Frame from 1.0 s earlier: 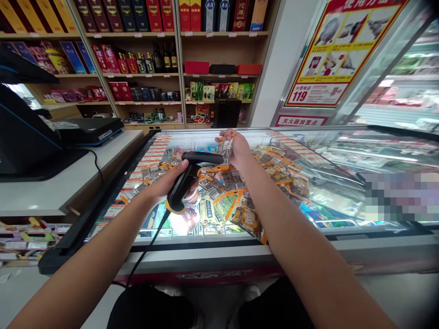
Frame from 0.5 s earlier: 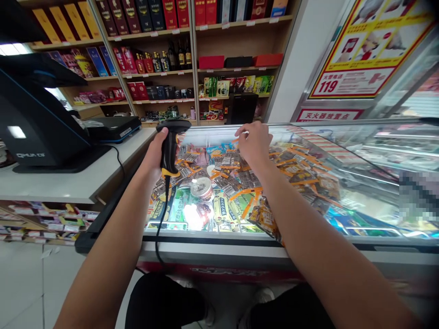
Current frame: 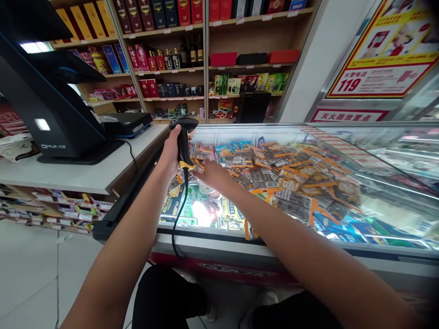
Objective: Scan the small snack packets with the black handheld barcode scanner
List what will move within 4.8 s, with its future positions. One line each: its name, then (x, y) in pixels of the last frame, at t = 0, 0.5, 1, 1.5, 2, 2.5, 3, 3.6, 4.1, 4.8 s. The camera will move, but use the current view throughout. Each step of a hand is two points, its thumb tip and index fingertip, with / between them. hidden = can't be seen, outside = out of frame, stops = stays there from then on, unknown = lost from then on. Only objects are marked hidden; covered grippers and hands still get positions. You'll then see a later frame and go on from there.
black handheld barcode scanner: (188, 144) (192, 148) (210, 158) (202, 150) (194, 143) (180, 135) (183, 137) (201, 152) (196, 150) (192, 147)
small orange-edged snack packet: (198, 167) (217, 148) (246, 131) (256, 149) hidden hidden hidden hidden hidden hidden
orange-edged brown snack packet: (252, 228) (252, 228) (252, 228) (252, 228) (265, 203) hidden hidden hidden hidden hidden
small orange-edged snack packet: hidden hidden hidden hidden hidden hidden (197, 153) (236, 133) (243, 140) hidden
right hand: (191, 172)/(202, 166) (221, 142)/(226, 142) (251, 124)/(258, 127) (257, 135)/(260, 136) (250, 218)/(242, 197) (196, 172)/(196, 160) (195, 160)/(197, 157) (235, 134)/(243, 132) (250, 135)/(255, 127) (213, 174)/(210, 158)

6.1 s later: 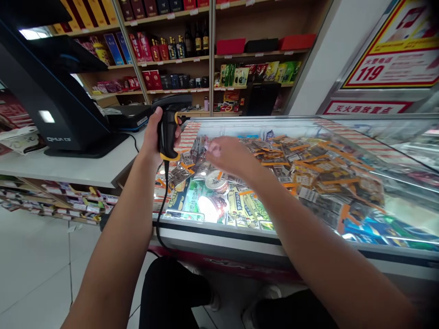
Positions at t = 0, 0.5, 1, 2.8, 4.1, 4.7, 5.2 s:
black handheld barcode scanner: (168, 125) (171, 124) (179, 131) (176, 130) hidden (201, 139) (286, 140)
small orange-edged snack packet: hidden (185, 168) (199, 156) hidden hidden hidden hidden
small orange-edged snack packet: hidden hidden hidden (192, 149) (247, 135) hidden hidden
left hand: (160, 102)/(182, 122) (159, 102)/(184, 117) (176, 109)/(190, 128) (172, 108)/(184, 128) unknown
right hand: (204, 155)/(210, 155) (182, 179)/(191, 168) (206, 151)/(204, 144) (186, 162)/(194, 141) (248, 133)/(258, 128) (234, 139)/(236, 134) (279, 129)/(274, 137)

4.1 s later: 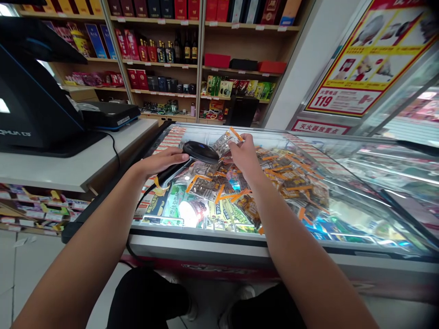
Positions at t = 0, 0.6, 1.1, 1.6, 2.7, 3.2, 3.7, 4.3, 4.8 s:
black handheld barcode scanner: hidden (184, 144) (257, 152) (262, 163) (253, 169) (259, 166) (259, 168) stops
small orange-edged snack packet: hidden hidden hidden hidden (210, 135) (168, 156) (163, 158) stops
small orange-edged snack packet: hidden hidden hidden hidden hidden hidden (197, 166) (200, 147) (203, 149)
right hand: (228, 142)/(236, 138) (215, 147)/(217, 142) (252, 141)/(247, 148) (255, 156)/(253, 162) (240, 169)/(246, 177) (247, 161)/(252, 170) (247, 161)/(250, 167) (251, 163)/(252, 172) (249, 163)/(253, 172)

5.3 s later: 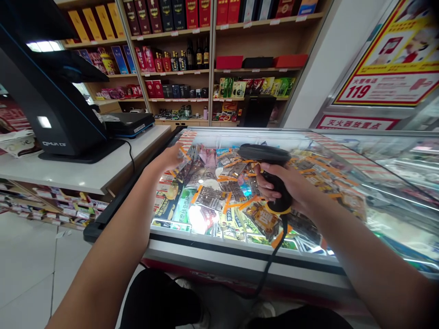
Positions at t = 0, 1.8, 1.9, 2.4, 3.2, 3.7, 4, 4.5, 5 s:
black handheld barcode scanner: (272, 172) (269, 175) (271, 174) (271, 172) (278, 178) (272, 182) (274, 177) (270, 176) (265, 177)
small orange-edged snack packet: (209, 197) (199, 141) (192, 144) hidden hidden hidden hidden hidden hidden
small orange-edged snack packet: hidden hidden hidden hidden (210, 165) (206, 166) (194, 151) hidden hidden
small orange-edged snack packet: hidden hidden hidden hidden hidden hidden hidden (205, 174) (210, 155)
left hand: (185, 162)/(186, 148) (197, 138)/(189, 137) (193, 143)/(185, 138) (219, 163)/(208, 159) (212, 149)/(206, 155) (209, 149)/(207, 155) (187, 137)/(186, 144) (197, 156)/(194, 148) (216, 164)/(207, 148)
right hand: (258, 166)/(260, 173) (254, 171)/(262, 181) (255, 169)/(262, 178) (256, 166)/(262, 172) (264, 176)/(273, 185) (257, 183)/(272, 193) (258, 176)/(270, 184) (255, 172)/(263, 181) (250, 176)/(257, 184)

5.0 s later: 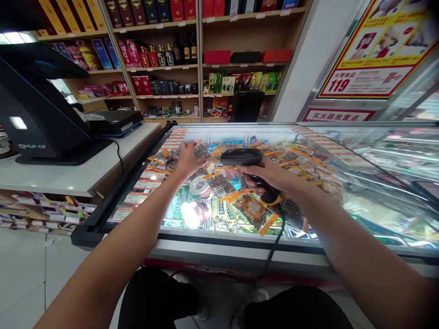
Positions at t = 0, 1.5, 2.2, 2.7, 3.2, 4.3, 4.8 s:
black handheld barcode scanner: (252, 169) (256, 165) (253, 172) (259, 162) (255, 166) (261, 161) (262, 160)
small orange-edged snack packet: (220, 186) (223, 180) (210, 162) hidden hidden hidden hidden
small orange-edged snack packet: hidden hidden hidden hidden (218, 161) (202, 164) (191, 169)
left hand: (207, 160)/(198, 145) (220, 185)/(213, 171) (207, 163)/(207, 149) (205, 162)/(204, 150) (215, 164)/(216, 159) (191, 157)/(197, 151) (239, 193)/(233, 184)
right hand: (237, 169)/(245, 177) (241, 165)/(249, 170) (239, 174)/(251, 181) (245, 158)/(253, 164) (240, 162)/(248, 169) (247, 157)/(252, 163) (249, 155)/(255, 162)

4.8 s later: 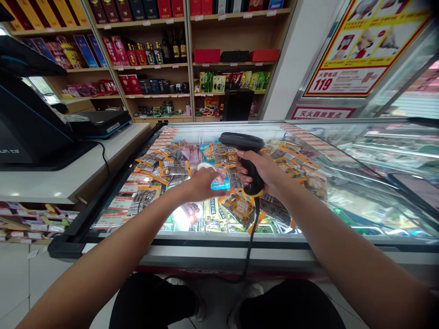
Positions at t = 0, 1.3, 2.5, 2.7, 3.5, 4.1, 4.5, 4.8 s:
black handheld barcode scanner: (248, 158) (241, 176) (244, 169) (243, 169) (241, 169) (245, 163) stops
small orange-edged snack packet: hidden (186, 166) (173, 162) (169, 168) hidden hidden hidden hidden
small orange-edged snack packet: hidden hidden (234, 186) (234, 186) (184, 148) (173, 159) hidden hidden
left hand: (227, 192)/(222, 183) (182, 155)/(181, 152) (170, 154)/(166, 149) (213, 175)/(209, 172) (180, 141)/(174, 141) (168, 148)/(168, 143) (207, 174)/(210, 173) (206, 165)/(212, 156)
right hand: (235, 154)/(241, 161) (229, 177)/(238, 182) (231, 169)/(236, 171) (230, 166)/(234, 170) (228, 168)/(236, 176) (233, 159)/(234, 165) (233, 153)/(231, 156) (236, 152)/(235, 156)

